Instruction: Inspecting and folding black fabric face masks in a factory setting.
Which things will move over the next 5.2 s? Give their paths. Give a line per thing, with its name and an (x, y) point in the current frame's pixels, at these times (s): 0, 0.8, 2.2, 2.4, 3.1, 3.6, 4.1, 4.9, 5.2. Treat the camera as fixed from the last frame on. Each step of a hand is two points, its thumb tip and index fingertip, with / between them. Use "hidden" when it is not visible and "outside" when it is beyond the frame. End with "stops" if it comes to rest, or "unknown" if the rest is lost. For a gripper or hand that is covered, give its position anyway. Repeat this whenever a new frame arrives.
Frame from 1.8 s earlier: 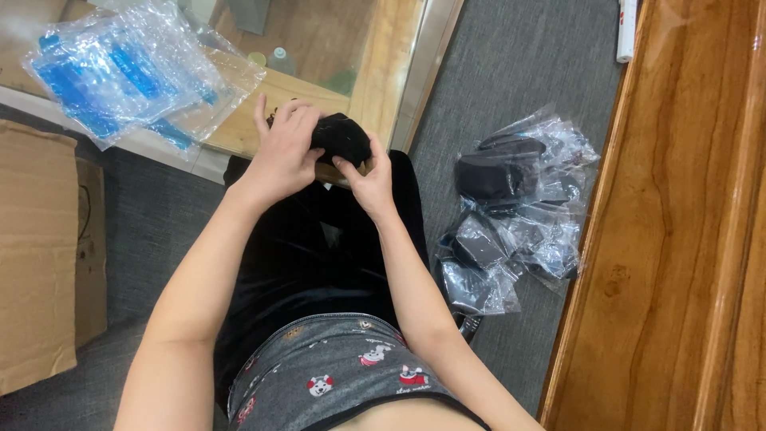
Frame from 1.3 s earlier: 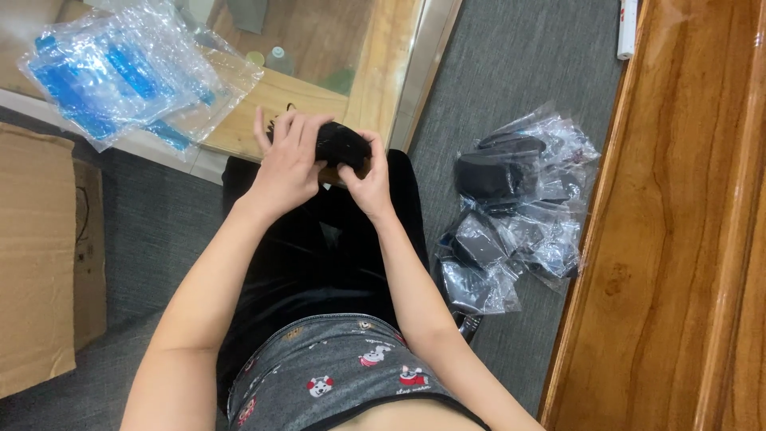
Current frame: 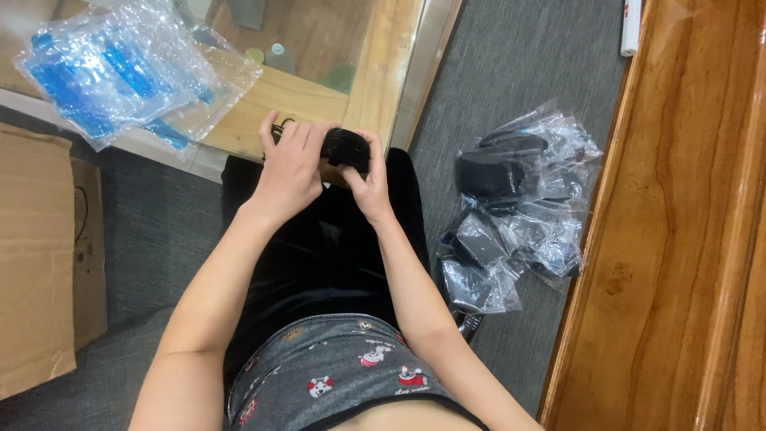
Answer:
stack of black fabric masks: (334, 147) (334, 148) (336, 152) (338, 151) (338, 154) (337, 150) (317, 147) (314, 135) (343, 132)
left hand: (323, 160)/(336, 124) (322, 165)/(335, 120) (316, 171)/(337, 122) (317, 171)/(342, 120) (316, 167)/(342, 129) (322, 166)/(337, 128) (279, 134)/(281, 118) (316, 142)/(303, 126) (187, 94)/(151, 60)
right hand: (335, 168)/(346, 137) (336, 167)/(346, 140) (338, 170)/(351, 145) (338, 170)/(348, 147) (336, 171)/(348, 146) (332, 169)/(343, 148) (311, 163)/(325, 151) (315, 150)/(324, 136) (353, 145)/(349, 139)

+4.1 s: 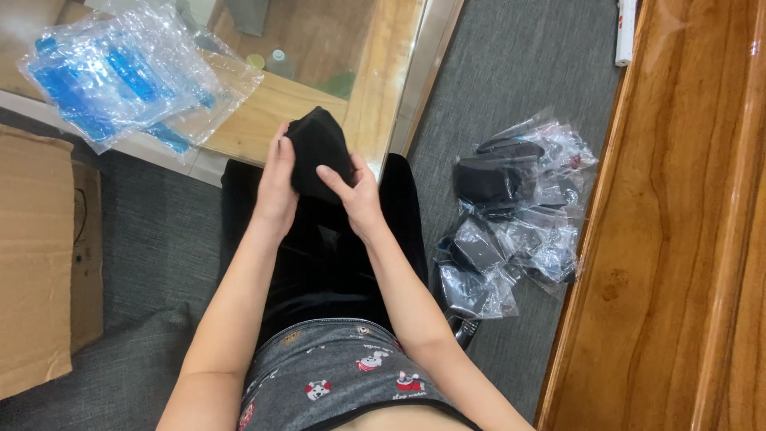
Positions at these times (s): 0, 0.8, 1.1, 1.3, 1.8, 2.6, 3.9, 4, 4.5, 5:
stack of black fabric masks: (318, 151) (315, 140) (344, 137) (347, 136) (349, 135) (355, 141) (359, 144) (362, 144) (364, 146) (348, 147)
clear plastic bag with blue print: (108, 78) (108, 78) (108, 78) (98, 83) (109, 77) (282, 122) (313, 103) (316, 100) (320, 104) (330, 128)
left hand: (281, 138)/(283, 122) (317, 147)/(305, 130) (190, 98)/(156, 65) (168, 104)/(137, 84) (151, 81)/(132, 51) (312, 146)/(308, 148) (338, 159)/(344, 129) (344, 167)/(352, 141) (327, 158)/(254, 126) (353, 167)/(342, 149)
right hand: (312, 166)/(326, 155) (316, 154)/(325, 140) (354, 150)/(350, 144) (357, 148)/(352, 143) (359, 148)/(353, 143) (357, 146)/(371, 142) (356, 153)/(369, 143) (362, 149)/(374, 142) (366, 144)/(374, 144) (369, 136)/(365, 146)

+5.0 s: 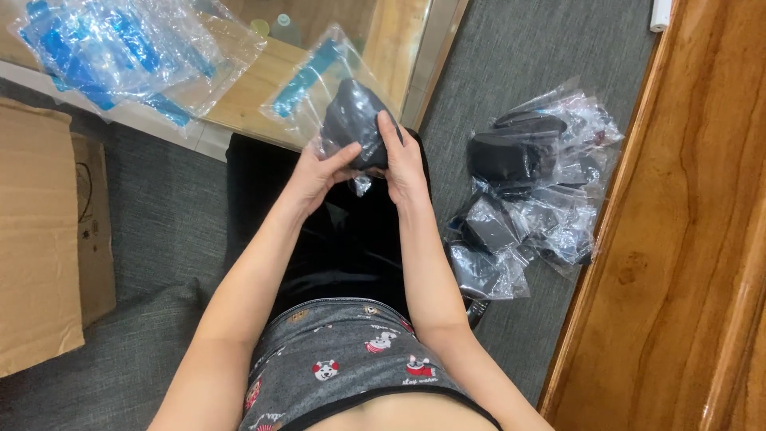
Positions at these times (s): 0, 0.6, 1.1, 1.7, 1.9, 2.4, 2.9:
stack of black fabric masks: (357, 126) (344, 151) (317, 114) (360, 125) (367, 114) (491, 153) (505, 210)
clear plastic bag with blue print: (337, 105) (348, 151) (330, 112) (361, 121) (374, 110) (503, 148) (509, 208)
left hand: (361, 147)/(350, 128) (314, 152)/(308, 109) (299, 117)/(309, 108) (350, 143)/(342, 79) (359, 130)/(352, 90) (365, 149)/(360, 110) (348, 162)/(345, 131)
right hand: (379, 114)/(374, 125) (351, 165)/(366, 127) (330, 150)/(363, 116) (354, 150)/(380, 106) (359, 143)/(383, 109) (491, 155)/(519, 159) (508, 215)/(548, 230)

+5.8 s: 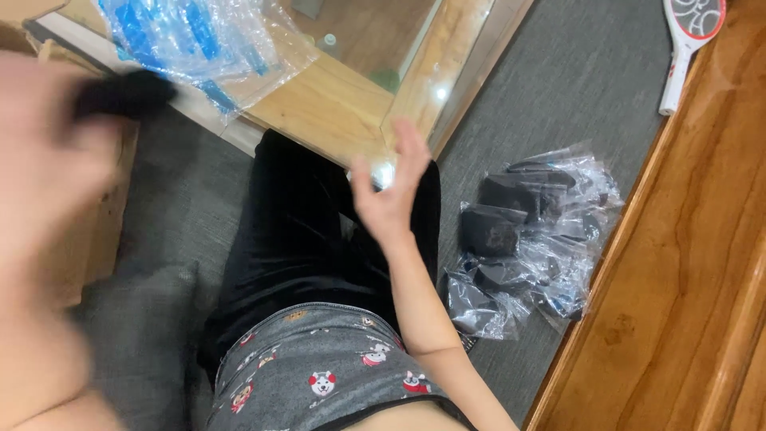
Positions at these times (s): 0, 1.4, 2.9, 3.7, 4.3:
stack of black fabric masks: (122, 96) (382, 153) (348, 136) (338, 138) (325, 130)
black fabric face mask: hidden hidden hidden (384, 128) (406, 130)
left hand: (145, 143)/(138, 99) (365, 162)/(396, 128) (358, 152)/(341, 137) (361, 160)/(342, 139) (340, 152)/(322, 134)
right hand: (356, 161)/(394, 123) (388, 168)/(398, 148) (375, 156)/(395, 131) (399, 144)/(403, 143) (411, 150)/(432, 136)

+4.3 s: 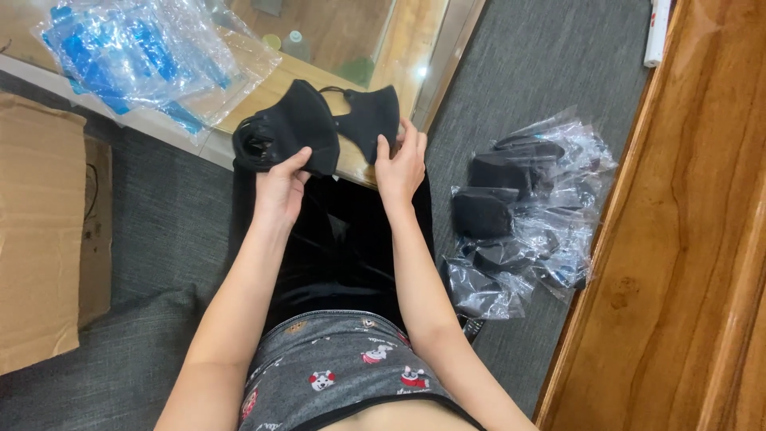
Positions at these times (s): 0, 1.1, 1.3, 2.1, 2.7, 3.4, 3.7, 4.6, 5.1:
black fabric face mask: hidden hidden hidden hidden hidden (319, 117) (320, 117) (369, 122) (368, 124)
left hand: (309, 149)/(290, 133) (321, 147)/(297, 131) (322, 148)/(299, 133) (324, 150)/(302, 135) (322, 151)/(299, 136) (325, 150)/(304, 138) (324, 150)/(304, 135) (302, 146)/(282, 129) (321, 151)/(299, 133)
right hand: (382, 138)/(402, 122) (378, 139)/(383, 124) (363, 137)/(364, 120) (336, 151)/(347, 120) (332, 149)/(340, 124) (331, 147)/(329, 138) (329, 149)/(344, 127) (387, 140)/(394, 136) (381, 144)/(382, 131)

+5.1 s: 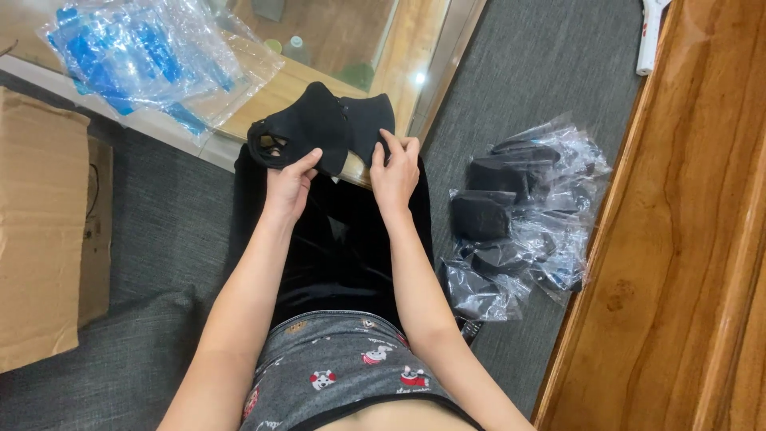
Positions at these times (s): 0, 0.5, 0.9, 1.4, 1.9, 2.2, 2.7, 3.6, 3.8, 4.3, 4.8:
stack of black fabric masks: (304, 129) (304, 131) (303, 130) (306, 127) (298, 131) (296, 132) (282, 130) (305, 130) stops
black fabric face mask: hidden hidden hidden hidden (317, 121) (324, 124) (359, 116) (367, 123) stops
left hand: (322, 152)/(299, 134) (325, 153)/(301, 137) (326, 146)/(299, 134) (326, 149)/(303, 137) (323, 151)/(299, 137) (329, 154)/(304, 135) (307, 149)/(284, 135) (329, 151)/(304, 139) stops
right hand: (381, 146)/(382, 133) (367, 145)/(381, 133) (367, 143)/(381, 133) (344, 138)/(349, 116) (330, 148)/(337, 128) (337, 147)/(340, 143) (371, 138)/(375, 135) (364, 152)/(375, 134) stops

